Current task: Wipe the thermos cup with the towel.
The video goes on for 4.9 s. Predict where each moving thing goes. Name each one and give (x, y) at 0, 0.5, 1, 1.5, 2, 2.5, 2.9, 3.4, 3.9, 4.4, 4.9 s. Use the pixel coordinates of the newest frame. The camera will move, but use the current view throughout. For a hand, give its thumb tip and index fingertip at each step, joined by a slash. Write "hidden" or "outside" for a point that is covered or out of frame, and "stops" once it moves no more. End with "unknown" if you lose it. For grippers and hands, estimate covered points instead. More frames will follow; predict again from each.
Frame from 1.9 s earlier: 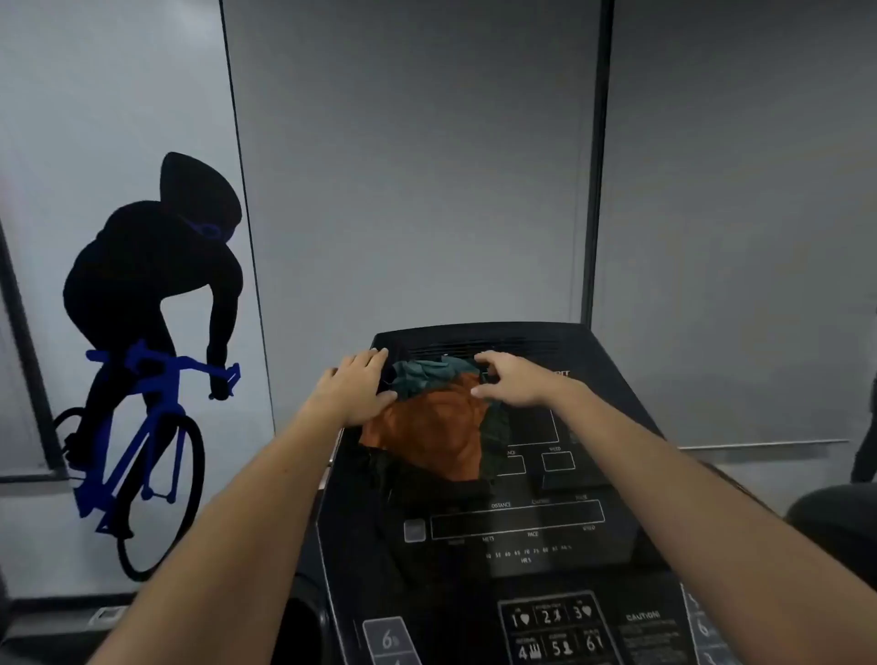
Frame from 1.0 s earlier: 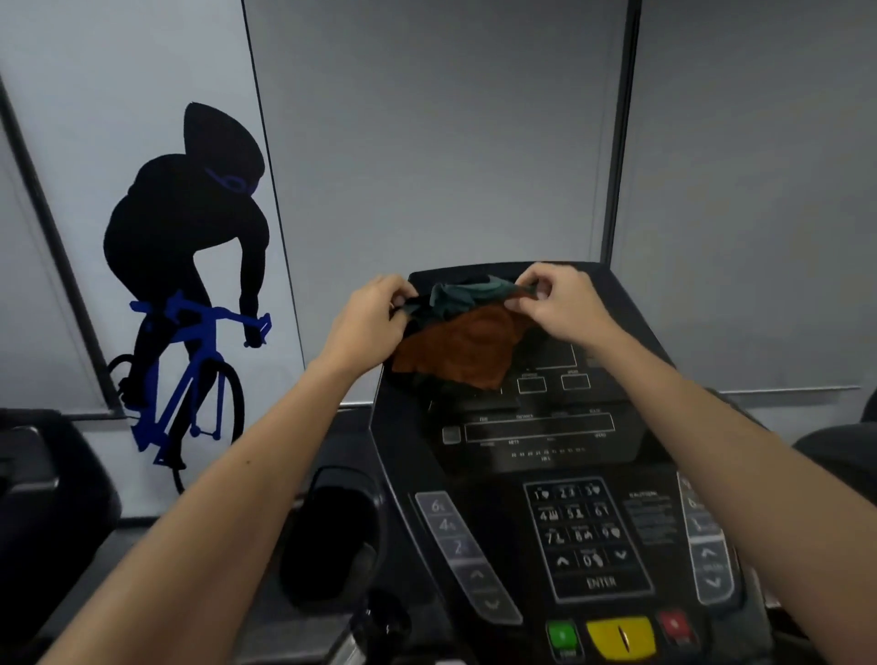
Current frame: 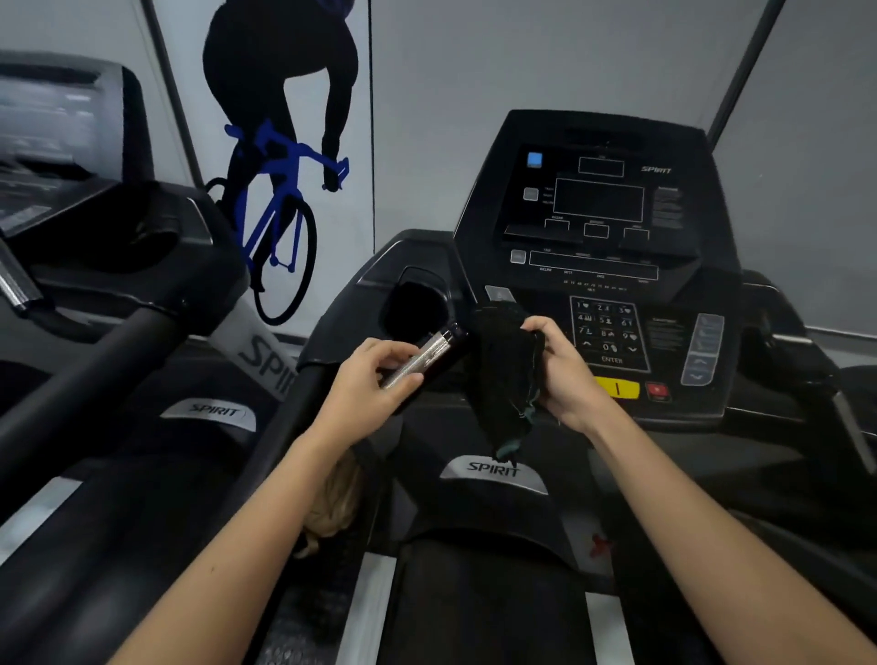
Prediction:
green and orange towel: (503, 377) (483, 353) (500, 382) (503, 390) (501, 386) (494, 368) (488, 368) (492, 375) (500, 380) stops
left hand: (421, 376)/(423, 353) (413, 407)/(401, 356) (415, 405)/(404, 370) stops
right hand: (523, 347)/(516, 331) (478, 303)/(473, 304) (486, 346)/(472, 328) (490, 347)/(473, 333) (490, 345)/(467, 325) (473, 321)/(458, 315) (465, 316)/(450, 309) (472, 328)/(458, 319) (479, 329)/(466, 323) (485, 347)/(469, 327) (494, 354)/(474, 335)

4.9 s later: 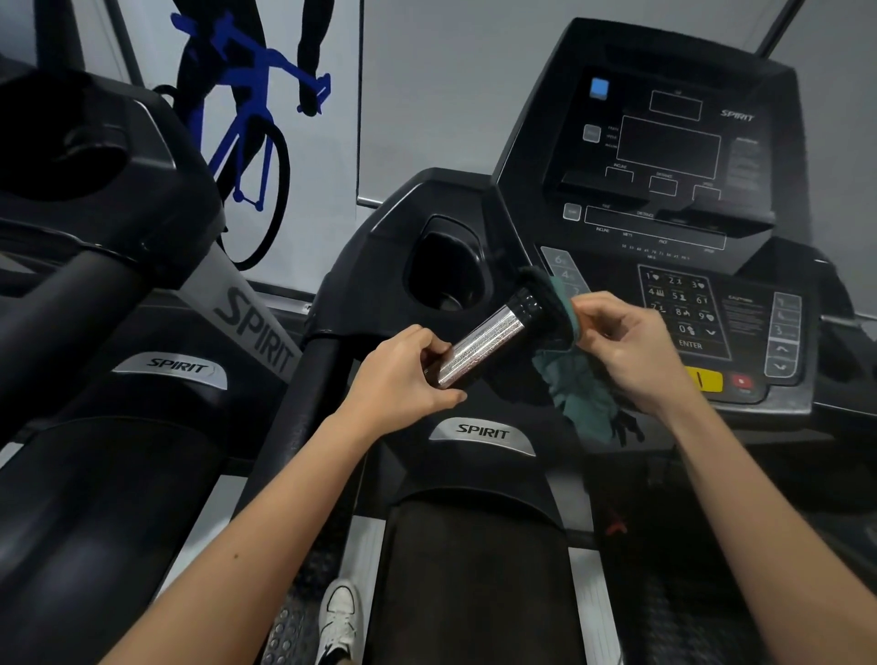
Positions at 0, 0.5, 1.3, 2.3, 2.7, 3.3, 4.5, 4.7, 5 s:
green and orange towel: (573, 370) (561, 370) (555, 357) (553, 347) (513, 384) (450, 403) (427, 382) (444, 378) (420, 378)
left hand: (467, 395)/(447, 354) (466, 394)/(447, 350) (466, 394)/(448, 353) (471, 397)/(450, 344) (498, 398)/(485, 380) (409, 352)/(406, 357) (424, 353)/(429, 340) (446, 348)/(451, 340) (424, 349)/(423, 325)
right hand: (567, 336)/(554, 314) (556, 328)/(545, 306) (543, 305)/(527, 294) (545, 288)/(529, 284) (545, 353)/(545, 336) (531, 390)/(533, 382) (533, 324)/(532, 296) (536, 320)/(526, 300) (546, 325)/(528, 298)

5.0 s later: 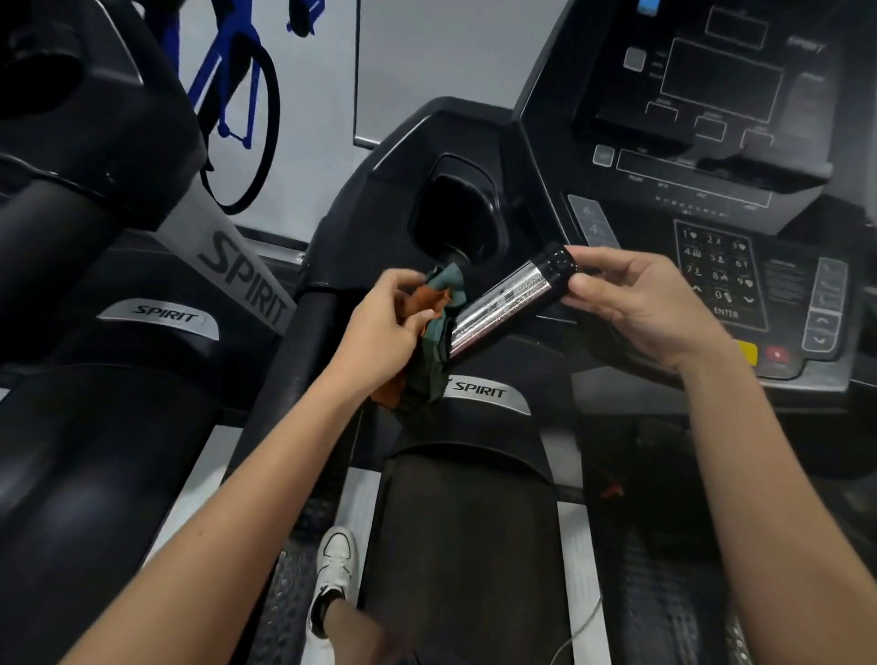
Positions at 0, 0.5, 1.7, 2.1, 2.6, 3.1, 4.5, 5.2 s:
green and orange towel: (426, 340) (414, 359) (439, 336) (473, 309) (503, 302) (493, 306) (499, 303) (449, 333)
left hand: (431, 308)/(432, 280) (424, 322)/(447, 304) (428, 318)/(456, 313) (476, 284)/(503, 282) (497, 292)/(540, 240) (472, 308)/(512, 267) (479, 334)/(495, 306) (451, 339)/(448, 320)

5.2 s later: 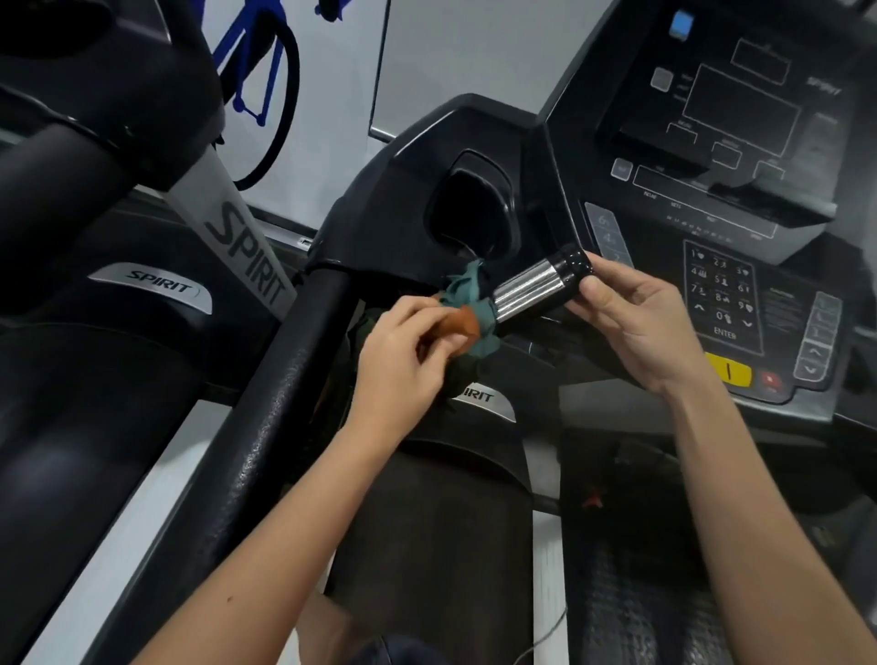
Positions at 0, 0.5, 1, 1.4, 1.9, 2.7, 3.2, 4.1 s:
green and orange towel: (459, 322) (466, 317) (487, 309) (456, 312) (492, 321) (486, 316) (470, 321) (486, 303)
left hand: (461, 328)/(459, 310) (469, 310)/(478, 289) (492, 301)/(507, 276) (472, 288)/(493, 293) (469, 352)/(508, 291) (458, 334)/(481, 321) (468, 322)/(473, 303) (509, 292)/(527, 273)

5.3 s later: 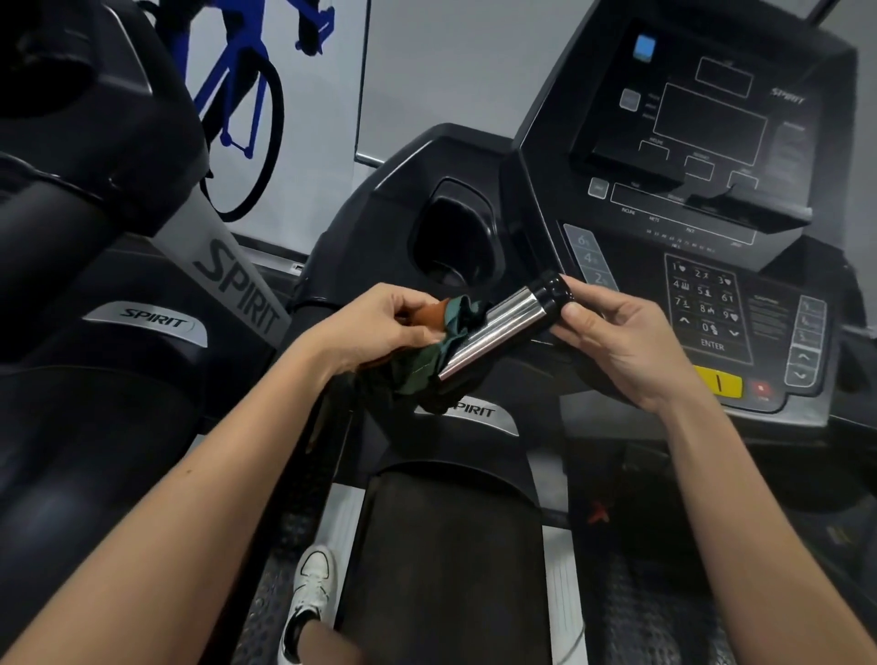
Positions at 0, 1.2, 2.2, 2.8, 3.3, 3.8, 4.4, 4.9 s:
green and orange towel: (428, 350) (451, 351) (546, 341) (562, 343) (585, 359) (581, 357) (581, 345) (594, 351)
left hand: (443, 340)/(460, 325) (448, 381)/(447, 360) (471, 360)/(458, 320) stops
right hand: (573, 315)/(549, 281) (577, 311)/(552, 278) (558, 252)/(562, 224) (549, 285)/(535, 255) (581, 304)/(576, 275) (577, 319)/(581, 282) (571, 289)/(560, 268) (560, 285)/(544, 267)

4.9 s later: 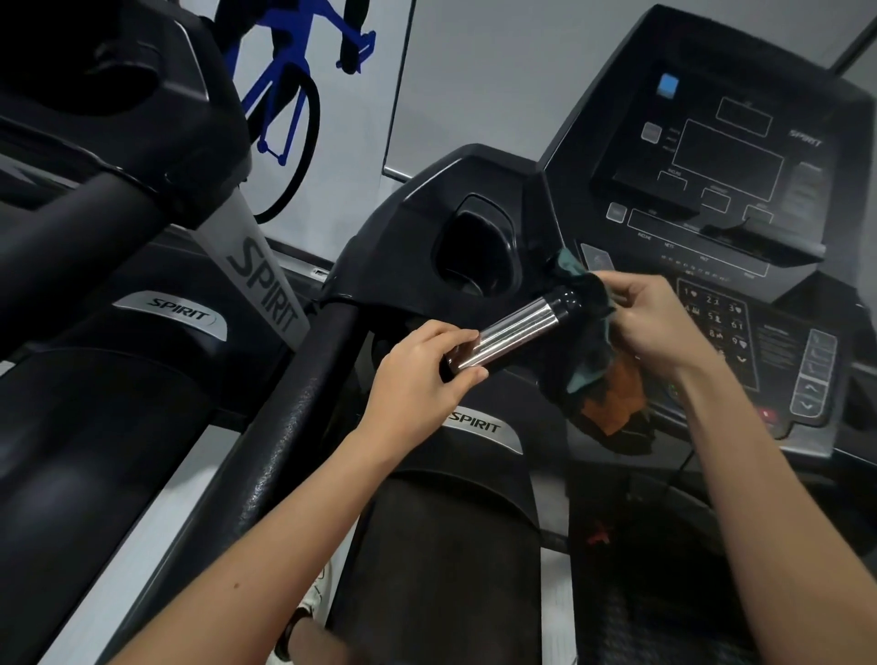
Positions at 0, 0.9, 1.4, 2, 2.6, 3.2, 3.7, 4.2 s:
green and orange towel: (603, 363) (484, 380) (469, 387) (525, 354) (564, 339) (559, 337) (577, 346) (594, 354)
left hand: (486, 368)/(478, 327) (462, 390)/(468, 338) (436, 391)/(438, 353) stops
right hand: (574, 298)/(560, 281) (506, 376)/(502, 347) (498, 382)/(489, 353) (549, 357)/(538, 322) (506, 309)/(492, 302) (542, 278)/(506, 274) (579, 291)/(566, 263) (598, 296)/(578, 279)

